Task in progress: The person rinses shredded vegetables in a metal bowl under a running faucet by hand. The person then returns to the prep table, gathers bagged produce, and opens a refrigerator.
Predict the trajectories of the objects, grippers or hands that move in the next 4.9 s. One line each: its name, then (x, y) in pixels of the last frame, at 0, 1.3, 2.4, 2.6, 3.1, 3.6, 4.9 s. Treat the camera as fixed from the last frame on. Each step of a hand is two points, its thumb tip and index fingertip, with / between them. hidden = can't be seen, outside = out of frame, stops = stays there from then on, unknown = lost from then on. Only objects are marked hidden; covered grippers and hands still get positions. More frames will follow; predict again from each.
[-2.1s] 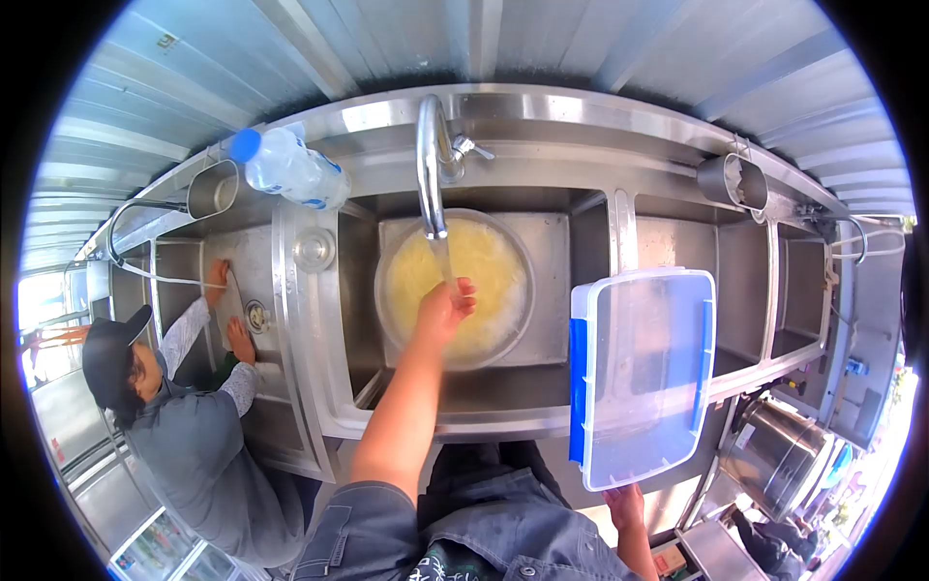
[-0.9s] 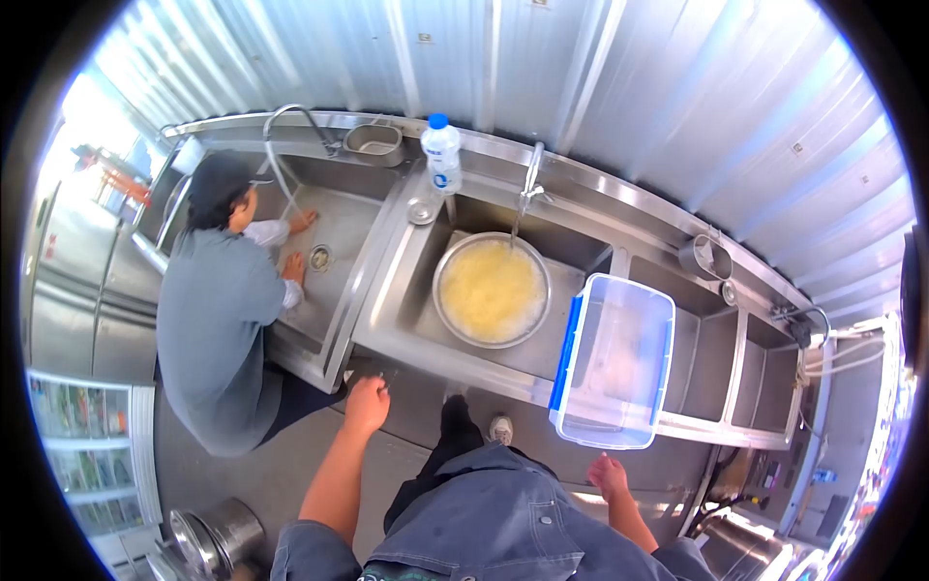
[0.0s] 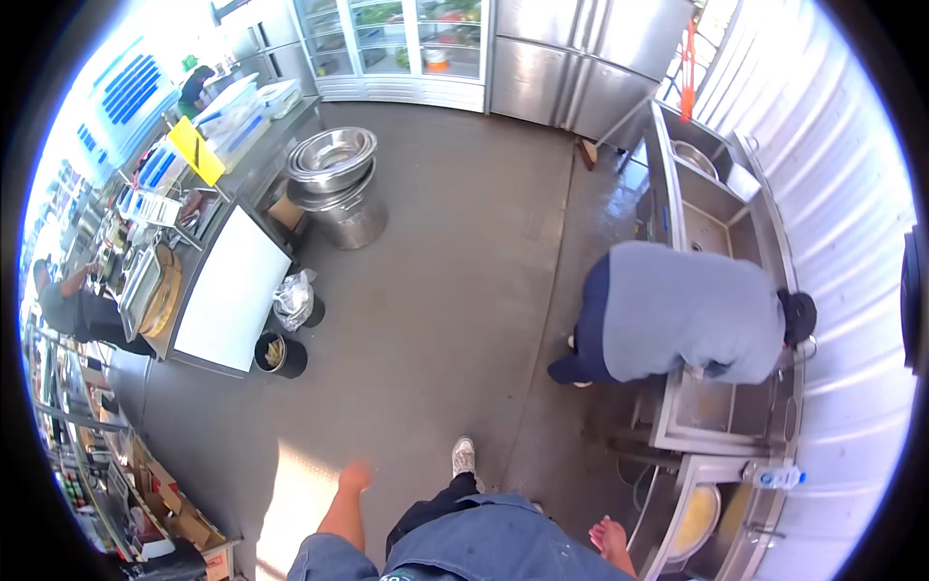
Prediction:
left hand: (366, 472)/(366, 472) (354, 215)/(353, 220) (359, 116)/(360, 120) (336, 89)/(337, 93) (301, 86)/(302, 90) (257, 89)/(257, 93) (188, 121)/(183, 123)
right hand: (607, 517)/(601, 523) (506, 154)/(504, 161) (426, 56)/(428, 59) (403, 51)/(405, 53) (358, 53)/(360, 55) (304, 58)/(306, 59) (223, 90)/(225, 90)

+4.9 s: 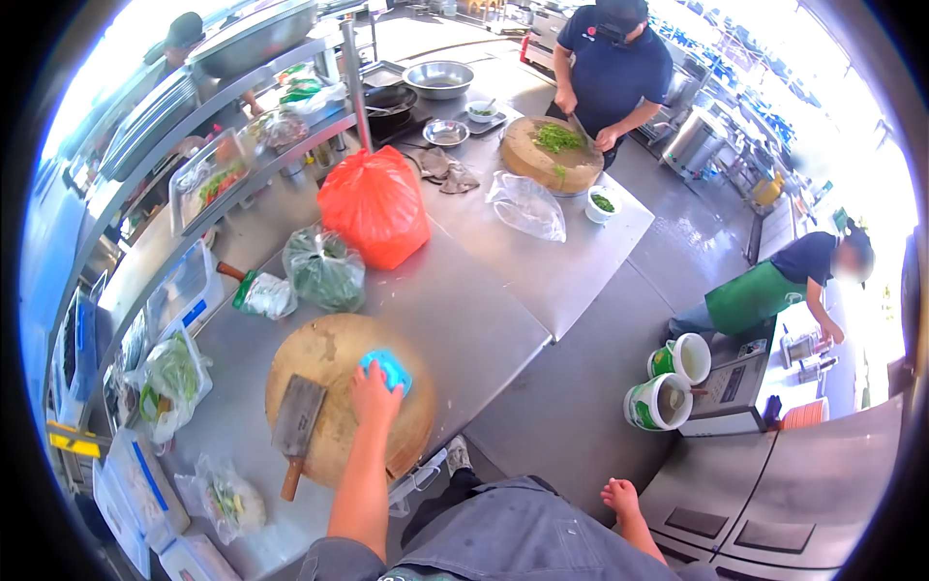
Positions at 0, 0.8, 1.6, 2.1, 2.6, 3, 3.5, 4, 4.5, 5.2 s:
blue plastic cutter with red center: (386, 372) (398, 342) (455, 307) (436, 279) (323, 134) (316, 92) (314, 78) stops
knotted clear bag of dark green vegetables: (324, 269) (324, 269) (324, 269) (324, 269) (324, 269) (324, 269) (324, 269) (324, 269) (311, 268) (366, 401)
left hand: (398, 388)/(379, 369) (389, 347)/(398, 318) (424, 312)/(445, 298) (420, 287)/(421, 287) (329, 126)/(330, 128) (327, 84)/(328, 86) (312, 158)/(298, 151) (329, 250)/(317, 257) (279, 247)/(284, 252) (342, 391)/(346, 404)
right hand: (612, 479)/(610, 483) (635, 389)/(633, 395) (479, 315)/(468, 326) (465, 276)/(459, 279) (474, 290)/(456, 267) (478, 286)/(460, 274) (477, 285)/(458, 274) (483, 303)/(457, 274) stops

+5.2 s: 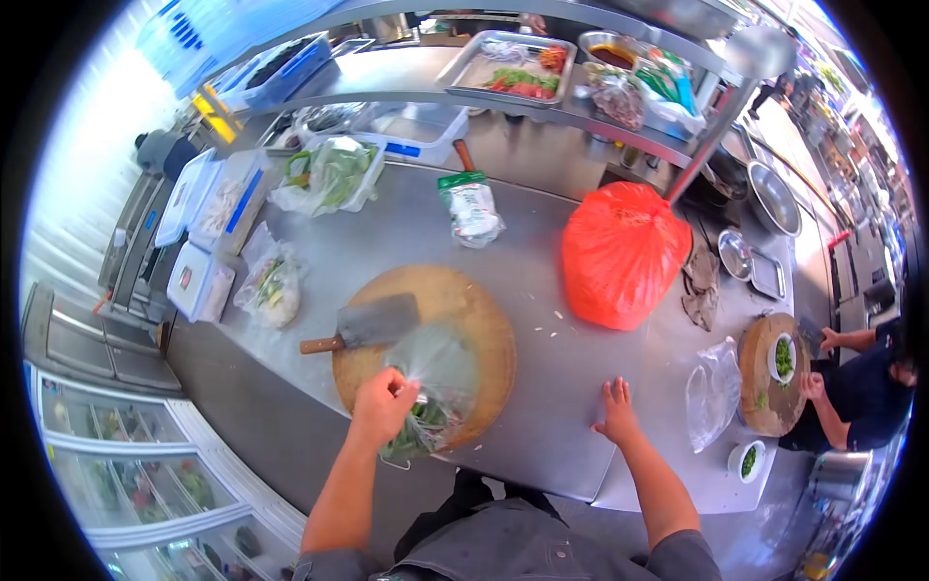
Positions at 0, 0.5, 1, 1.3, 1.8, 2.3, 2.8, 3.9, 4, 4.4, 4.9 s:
clear bag of green peppers: (327, 174) (327, 174) (327, 174) (327, 174) (327, 174) (326, 175) (320, 195) (321, 218) (318, 219) (304, 201) (213, 210)
left hand: (413, 382)/(403, 392) (411, 423)/(405, 419) (363, 441)/(357, 424) (288, 421)/(286, 410) (243, 262)/(242, 249) (278, 191)/(282, 197) (293, 250)/(300, 253) (263, 201)/(265, 202) (253, 188)/(256, 191) (235, 144)/(238, 149) (138, 138)/(151, 120)
right hand: (594, 431)/(607, 385) (577, 435)/(588, 420) (534, 455)/(534, 448) (531, 456)/(529, 451) (486, 525)/(487, 525) (405, 528)/(410, 530) (357, 504)/(367, 505) (292, 248)/(298, 226) (307, 246)/(315, 234) (312, 203)/(321, 207) (137, 156)/(156, 119)

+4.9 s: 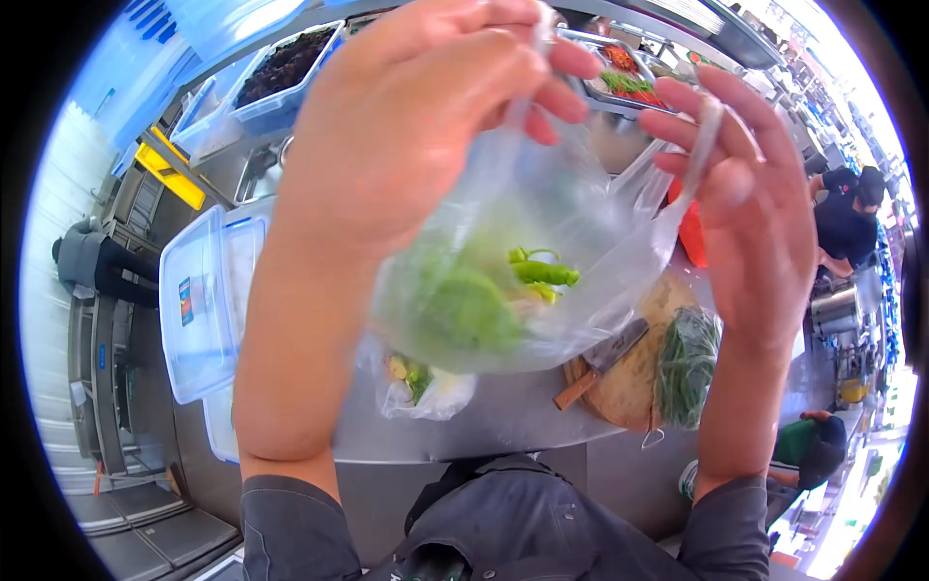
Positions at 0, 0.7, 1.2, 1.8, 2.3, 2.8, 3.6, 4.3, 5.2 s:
clear bag of green peppers: (501, 283) (582, 320) (625, 357) (640, 375) (644, 370) (619, 372) (450, 310) (470, 372) hidden
small clear bag of mixed vegetables: (421, 383) (421, 383) (433, 358) (449, 350) (461, 239) (452, 217) stops
white plastic basket with cabbage: (462, 211) (462, 211) (462, 211) (462, 211) (462, 211) (464, 232) (469, 215) stops
clear plastic bowl of reddish liquid: (343, 238) (343, 238) (343, 238) (343, 238) (343, 238) (343, 238) (345, 236) (395, 239) hidden
left hand: (558, 40)/(584, 13) (361, 347)/(332, 309) (396, 360)/(391, 347) (407, 351)/(415, 343) (423, 250)/(421, 241) (408, 280)/(404, 271) (333, 249)/(336, 257) (329, 238)/(328, 258) unknown
right hand: (726, 161)/(707, 69) (812, 263)/(796, 215) (835, 330)/(826, 294) (849, 395)/(847, 353) (848, 394)/(848, 353) (835, 390)/(831, 339) (578, 372)/(602, 342) (533, 415)/(531, 404) (620, 454)/(620, 447)

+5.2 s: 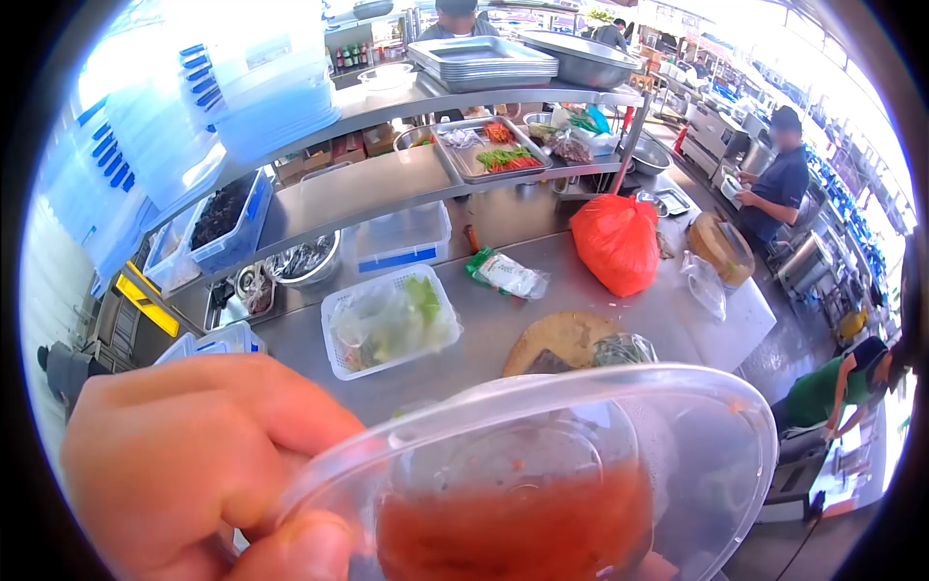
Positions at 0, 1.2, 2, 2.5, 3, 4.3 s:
clear plastic bowl of reddish liquid: (530, 487) hidden (673, 454) (631, 471) (659, 474) (753, 466)
left hand: (350, 493)/(269, 520) outside (539, 406)/(527, 435) (549, 439)/(547, 453) (518, 428)/(516, 439) (521, 455)/(522, 470)
right hand: (573, 491)/(577, 485) (601, 525)/(599, 528) (615, 501)/(603, 501) (660, 489)/(625, 461) (685, 499)/(659, 465) (757, 500)/(741, 461)

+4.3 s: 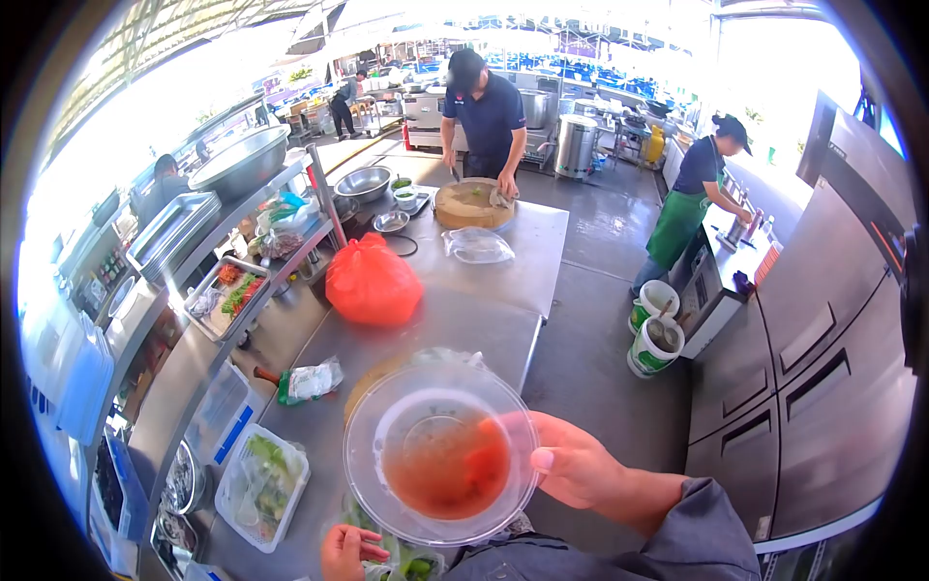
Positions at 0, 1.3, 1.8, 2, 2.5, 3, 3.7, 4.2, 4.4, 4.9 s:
clear plastic bowl of reddish liquid: (441, 453) (489, 493) (535, 511) (535, 513) (446, 497) (457, 461) (456, 450) (446, 446) stops
left hand: (352, 529)/(371, 537) (364, 533)/(371, 536) stops
right hand: (526, 453)/(487, 426) outside/(573, 458) outside/(584, 460) outside/(548, 457) (614, 501)/(501, 463) (566, 450)/(504, 433) (557, 438)/(500, 427) (550, 435)/(491, 424) (550, 434)/(491, 421) (573, 450)/(498, 414)

